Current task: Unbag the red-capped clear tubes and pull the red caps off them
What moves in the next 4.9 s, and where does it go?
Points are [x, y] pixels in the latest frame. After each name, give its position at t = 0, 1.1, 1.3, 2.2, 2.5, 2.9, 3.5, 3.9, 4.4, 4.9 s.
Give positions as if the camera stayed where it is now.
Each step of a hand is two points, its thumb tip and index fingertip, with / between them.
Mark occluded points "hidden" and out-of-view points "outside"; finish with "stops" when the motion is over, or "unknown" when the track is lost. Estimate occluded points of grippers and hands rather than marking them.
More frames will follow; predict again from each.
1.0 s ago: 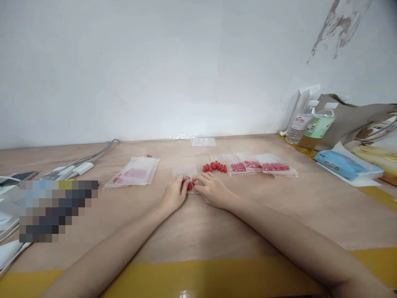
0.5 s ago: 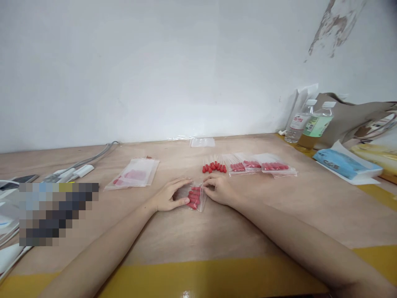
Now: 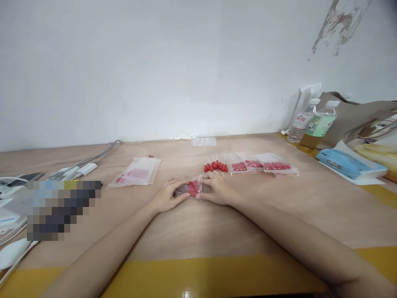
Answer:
clear zip bag: [190, 189] [189, 189] [188, 189] [179, 181] [177, 179] [177, 181] [188, 192] [188, 193] [190, 193] hidden
bunch of red-capped clear tubes: hidden [197, 187] [200, 186] [210, 155] [202, 162] [202, 166] stops
bunch of red-capped clear tubes: hidden hidden hidden [179, 183] [177, 183] [178, 183] [187, 195] [192, 195] [224, 152] [221, 162]
left hand: [189, 195]/[193, 182] [188, 194]/[190, 183] [187, 193]/[189, 183] [179, 186]/[177, 177] [178, 185]/[175, 176] [178, 186]/[176, 176] [186, 204]/[190, 182] [186, 202]/[191, 183] [185, 205]/[189, 183] unknown
right hand: [197, 197]/[198, 185] [196, 193]/[192, 190] [197, 190]/[192, 187] [208, 157]/[207, 155] [198, 169]/[199, 169] [197, 171]/[199, 166] [193, 201]/[191, 192] [197, 197]/[196, 194] [229, 149]/[226, 146] [227, 165]/[218, 163]

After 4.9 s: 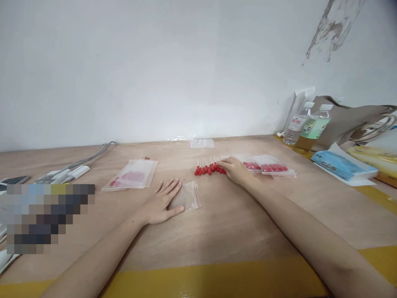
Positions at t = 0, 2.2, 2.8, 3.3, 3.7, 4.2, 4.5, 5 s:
clear zip bag: hidden [148, 171] [154, 167] [171, 165] [185, 164] [165, 165] [150, 166] [148, 168]
clear zip bag: [132, 175] hidden [123, 157] [166, 181] [212, 207] [216, 199] [215, 201] [201, 196]
empty clear zip bags: [138, 171] [138, 171] [155, 169] [171, 167] [185, 165] [166, 167] [152, 168] [148, 171]
right hand: [225, 167]/[216, 165] [200, 199]/[196, 193] [200, 198]/[195, 192] [191, 202]/[196, 167] [209, 205]/[202, 200] [225, 183]/[220, 180] [229, 195]/[224, 182] [209, 190]/[210, 178]

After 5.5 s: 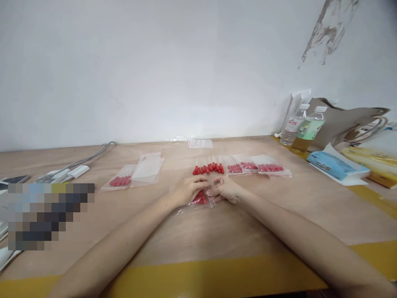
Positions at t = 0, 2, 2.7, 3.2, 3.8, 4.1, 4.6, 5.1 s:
clear zip bag: [198, 199] [196, 196] [194, 196] [191, 194] [190, 194] [190, 195] stops
bunch of red-capped clear tubes: hidden [197, 192] [201, 189] [218, 151] [200, 168] hidden hidden hidden
left hand: [204, 187]/[212, 186] [191, 205]/[193, 186] [189, 204]/[192, 189] stops

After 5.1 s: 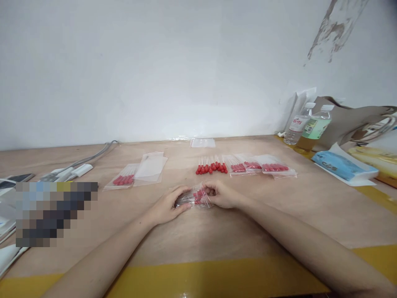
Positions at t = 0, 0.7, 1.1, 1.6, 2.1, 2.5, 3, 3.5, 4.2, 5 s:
clear zip bag: [194, 197] [195, 196] [195, 196] [196, 196] [194, 195] [194, 194] [195, 194] [195, 195] [191, 199] [149, 170]
bunch of red-capped clear tubes: [198, 195] [213, 182] [222, 153] [214, 165] hidden hidden hidden hidden hidden hidden
red-capped clear tube: hidden [194, 200] [194, 199] [194, 200] [194, 199] [218, 169] [209, 163] hidden hidden hidden
left hand: [190, 204]/[193, 189] [190, 204]/[193, 189] [189, 205]/[193, 189] [190, 205]/[194, 190] [189, 205]/[194, 189] [190, 207]/[195, 187] [190, 208]/[196, 190] [191, 210]/[196, 191] [181, 193]/[176, 193] [125, 174]/[116, 179]
right hand: [201, 201]/[199, 197] [218, 178]/[218, 177] [222, 155]/[219, 153] [213, 164]/[213, 169] [204, 203]/[204, 201] [226, 165]/[227, 166] [207, 162]/[208, 162] [203, 191]/[201, 185] [206, 195]/[204, 190] [209, 190]/[207, 188]

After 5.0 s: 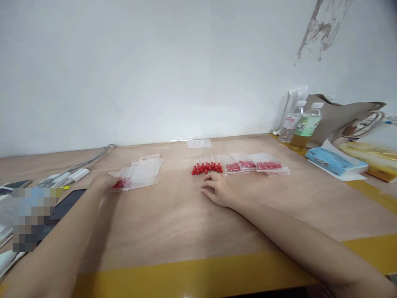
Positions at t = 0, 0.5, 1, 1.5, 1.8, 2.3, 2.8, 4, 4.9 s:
clear zip bag: [123, 180] [179, 185] [202, 207] [206, 205] [205, 201] [206, 205] [207, 206] [207, 200] [205, 198]
left hand: [121, 178]/[112, 182] [169, 178]/[168, 180] [191, 193]/[188, 185] [192, 206]/[185, 193] [194, 195]/[189, 199] [198, 196]/[193, 197] [197, 196]/[194, 196] [189, 195]/[195, 194] [200, 206]/[205, 194]
right hand: [203, 190]/[202, 189] [204, 186]/[202, 173] [203, 206]/[201, 192] [208, 200]/[210, 193] [209, 196]/[208, 191] [197, 192]/[189, 193] [197, 193]/[196, 195] [205, 185]/[204, 185] [212, 199]/[212, 193]

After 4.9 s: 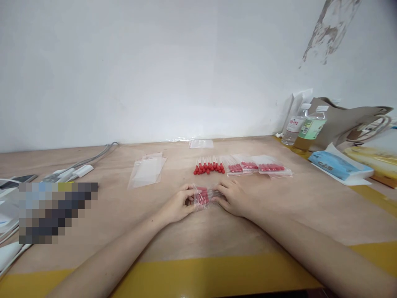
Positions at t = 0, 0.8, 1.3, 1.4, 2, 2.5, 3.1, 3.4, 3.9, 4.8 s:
bunch of red-capped clear tubes: [202, 199] [191, 193] [187, 197] [173, 190] [185, 164] [192, 168] stops
bunch of red-capped clear tubes: hidden [205, 192] [205, 192] [205, 192] [206, 192] [206, 192] [204, 192] [203, 193] [200, 195] [157, 163]
left hand: [202, 205]/[207, 194] [188, 197]/[190, 193] [183, 201]/[182, 197] [166, 194]/[164, 189] [187, 167]/[186, 165] [187, 170]/[187, 166] [193, 197]/[196, 190] [201, 199]/[203, 189] [198, 199]/[199, 197] [160, 166]/[160, 161]

